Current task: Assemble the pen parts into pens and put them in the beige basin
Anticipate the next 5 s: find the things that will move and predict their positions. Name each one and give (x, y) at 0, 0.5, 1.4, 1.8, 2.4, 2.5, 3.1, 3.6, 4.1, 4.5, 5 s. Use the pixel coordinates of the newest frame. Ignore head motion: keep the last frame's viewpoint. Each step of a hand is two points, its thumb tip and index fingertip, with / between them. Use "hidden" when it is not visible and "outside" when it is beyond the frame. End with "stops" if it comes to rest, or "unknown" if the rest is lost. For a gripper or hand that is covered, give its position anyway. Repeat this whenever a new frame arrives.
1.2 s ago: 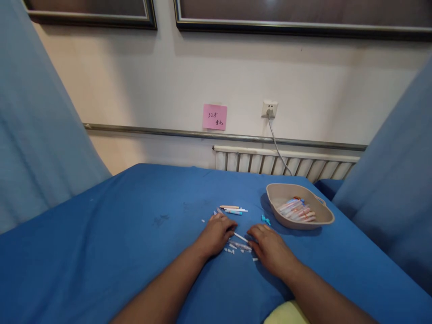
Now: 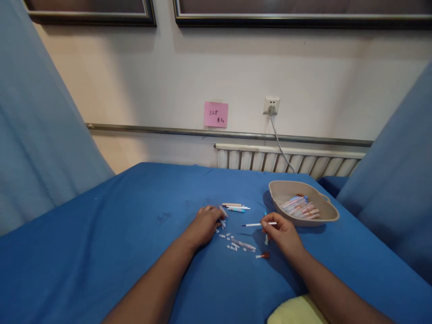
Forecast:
white pen refill: (259, 224) (263, 220) (254, 234) (266, 223) (261, 229) (264, 225) (264, 223) (261, 227) (261, 231) (269, 221) (265, 225)
translucent grey pen front barrel: (223, 222) (237, 225) (246, 236) (222, 223) (229, 225) (229, 224) (232, 225) (234, 227) (234, 226) (237, 227) (245, 236)
left hand: (220, 224)/(226, 220) (240, 226)/(241, 231) (248, 236)/(247, 241) (227, 227)/(226, 229) (229, 228)/(227, 229) (229, 227)/(229, 227) (247, 234)/(241, 233) (250, 237)/(243, 236) (250, 233)/(243, 234) (248, 229)/(248, 237) (253, 240)/(251, 250)
right hand: (261, 221)/(263, 225) (266, 216)/(267, 222) (257, 228)/(258, 231) (276, 211)/(279, 216) (258, 226)/(259, 230) (260, 223)/(261, 227) (263, 219)/(263, 224) (258, 224)/(258, 229) (255, 231)/(251, 234) (268, 217)/(265, 219) (262, 222)/(260, 227)

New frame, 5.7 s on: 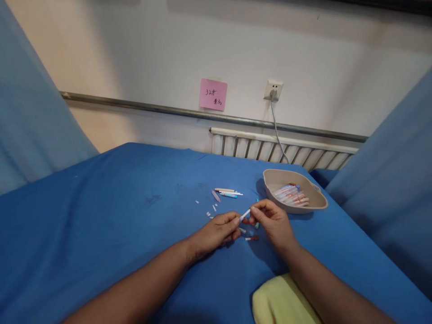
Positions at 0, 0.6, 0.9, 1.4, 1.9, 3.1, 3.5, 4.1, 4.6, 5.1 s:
white pen refill: (245, 214) (222, 199) (223, 198) (222, 197) (228, 203) (242, 218) hidden hidden hidden hidden
translucent grey pen front barrel: (238, 221) (214, 210) (220, 217) (219, 218) (219, 222) (234, 223) (233, 225) (231, 228) (230, 228) hidden
light blue pen rear barrel: (258, 221) (258, 221) (257, 220) (255, 217) (254, 215) (254, 211) (250, 220) (249, 225) (251, 223) (251, 217)
left hand: (243, 218)/(247, 228) (224, 202)/(227, 199) (225, 204)/(226, 200) (224, 203)/(225, 199) (230, 209)/(231, 205) (240, 225)/(242, 226) (243, 229)/(241, 224) (240, 232)/(243, 222) (242, 230)/(242, 223) (246, 232)/(243, 231)
right hand: (251, 210)/(251, 212) (255, 208)/(254, 209) (242, 232)/(238, 227) (251, 219)/(249, 220) (255, 219)/(256, 212) (250, 214)/(252, 210) (243, 224)/(245, 224) (241, 227)/(244, 232) (240, 225)/(243, 226) (238, 226)/(242, 227)

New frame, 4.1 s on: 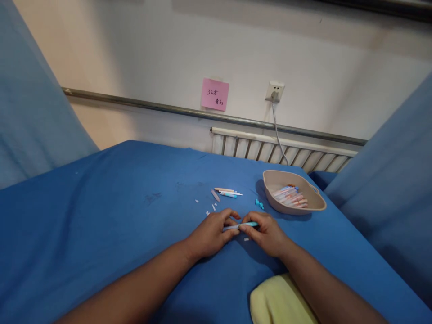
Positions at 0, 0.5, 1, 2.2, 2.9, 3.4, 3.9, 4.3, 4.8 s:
translucent grey pen front barrel: (230, 228) (229, 227) hidden (229, 237) (228, 239) (230, 220) (218, 212) (222, 215) (223, 216)
light blue pen rear barrel: (248, 225) (250, 223) (248, 218) (244, 208) (249, 212) (242, 207) (236, 207) (239, 211) (238, 212)
red-brown pen topper with white stem: (247, 239) (247, 239) hidden hidden hidden (252, 237) (261, 204) (257, 208) (255, 209)
left hand: (239, 231)/(243, 222) (241, 229)/(241, 222) (245, 231)/(242, 230) (243, 220)/(242, 210) (244, 223)/(243, 214) (239, 218)/(238, 214) (228, 213)/(230, 213) (229, 217)/(233, 217) (230, 219)/(232, 219)
right hand: (241, 227)/(243, 232) (239, 224)/(242, 225) (237, 225)/(241, 227) (246, 212)/(240, 213) (242, 219)/(240, 220) (250, 237)/(252, 231) (258, 204)/(258, 208) (254, 208)/(254, 210) (254, 211)/(253, 210)

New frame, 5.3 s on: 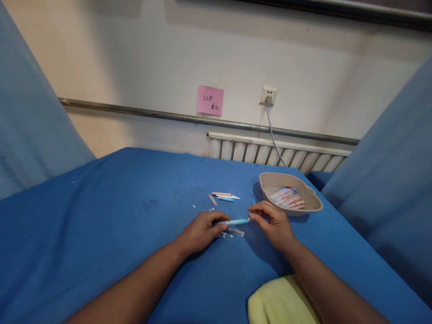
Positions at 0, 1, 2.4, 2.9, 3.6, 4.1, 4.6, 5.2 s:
translucent grey pen front barrel: (221, 223) (223, 221) (223, 223) (224, 227) (236, 212) (238, 216) (237, 220) (242, 200)
light blue pen rear barrel: (238, 221) (237, 219) (237, 218) (239, 221) (245, 203) (247, 208) (247, 212) (250, 191)
red-brown pen topper with white stem: (252, 217) (254, 213) (250, 213) (252, 214) (257, 192) (261, 198) (260, 204) (262, 181)
left hand: (229, 226)/(232, 227) (232, 225)/(232, 223) (232, 224)/(231, 228) (234, 227)/(233, 231) (242, 211)/(243, 211) (244, 217)/(242, 218) (244, 221)/(243, 222) (250, 202)/(246, 202)
right hand: (251, 215)/(249, 212) (256, 216)/(254, 210) (253, 214)/(250, 209) (252, 212)/(252, 216) (265, 195)/(248, 206) (264, 197)/(259, 197) (261, 199)/(259, 207) (264, 193)/(250, 207)

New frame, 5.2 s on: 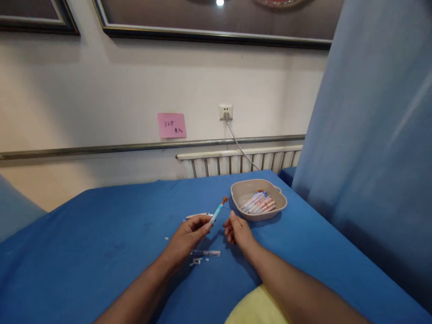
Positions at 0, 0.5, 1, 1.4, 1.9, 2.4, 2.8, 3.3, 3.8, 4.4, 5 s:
translucent grey pen front barrel: (209, 224) (246, 192) hidden hidden hidden hidden hidden hidden hidden hidden hidden
light blue pen rear barrel: (217, 212) (256, 178) (259, 193) (260, 194) (260, 203) stops
red-brown pen topper with white stem: (225, 200) (264, 167) (267, 188) (267, 188) (267, 196) stops
white pen refill: (201, 219) (201, 219) (201, 219) (201, 219) (201, 219) (201, 219) (206, 226) (205, 235) (215, 229) (215, 238) (217, 239)
light blue pen rear barrel: (202, 222) (202, 222) (202, 222) (202, 222) (202, 222) (202, 222) (205, 228) (205, 232) (210, 228) (201, 229) (201, 242)
left hand: (215, 225)/(215, 224) (253, 186)/(253, 187) (258, 195)/(255, 192) (258, 196)/(256, 194) (216, 211)/(215, 213) (176, 232)/(182, 227) (203, 225)/(206, 225) (201, 234)/(204, 233) (203, 233)/(207, 232) (199, 236)/(205, 236) (198, 244)/(207, 242)
right hand: (232, 209)/(224, 226) (219, 221)/(218, 233) (219, 226)/(216, 229) (218, 226)/(217, 232) (222, 228)/(224, 235) (220, 237)/(224, 241) (219, 237)/(223, 241) (220, 237)/(223, 241) (218, 235)/(220, 235) (223, 223)/(225, 229) (224, 223)/(226, 230)

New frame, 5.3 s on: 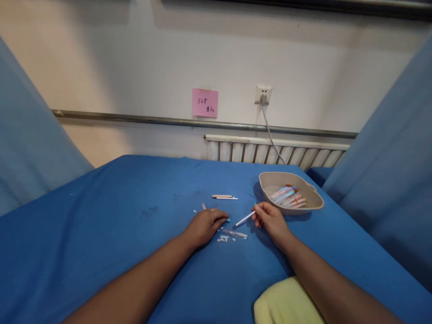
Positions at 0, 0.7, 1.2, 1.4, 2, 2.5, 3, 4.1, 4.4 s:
white pen refill: (244, 219) (243, 218) (244, 216) (245, 215) (249, 208) (249, 208) (247, 213) (247, 211) (248, 209)
light blue pen rear barrel: (225, 220) (229, 220) (226, 214) (226, 213) (222, 208) (221, 210) (227, 225) stops
translucent grey pen front barrel: (204, 207) (204, 207) (204, 207) hidden hidden hidden hidden (211, 212) (228, 218)
left hand: (226, 220)/(230, 221) (227, 224)/(233, 220) (227, 217)/(229, 215) (227, 216)/(228, 214) (224, 210)/(223, 207) (223, 213)/(223, 212) (212, 205)/(214, 203) (214, 211)/(211, 214) (225, 219)/(225, 222)
right hand: (254, 205)/(253, 212) (252, 208)/(254, 214) (254, 206)/(255, 212) (254, 206)/(255, 212) (263, 201)/(260, 205) (263, 201)/(260, 205) (258, 203)/(257, 210) (260, 202)/(260, 209) (262, 201)/(262, 207)

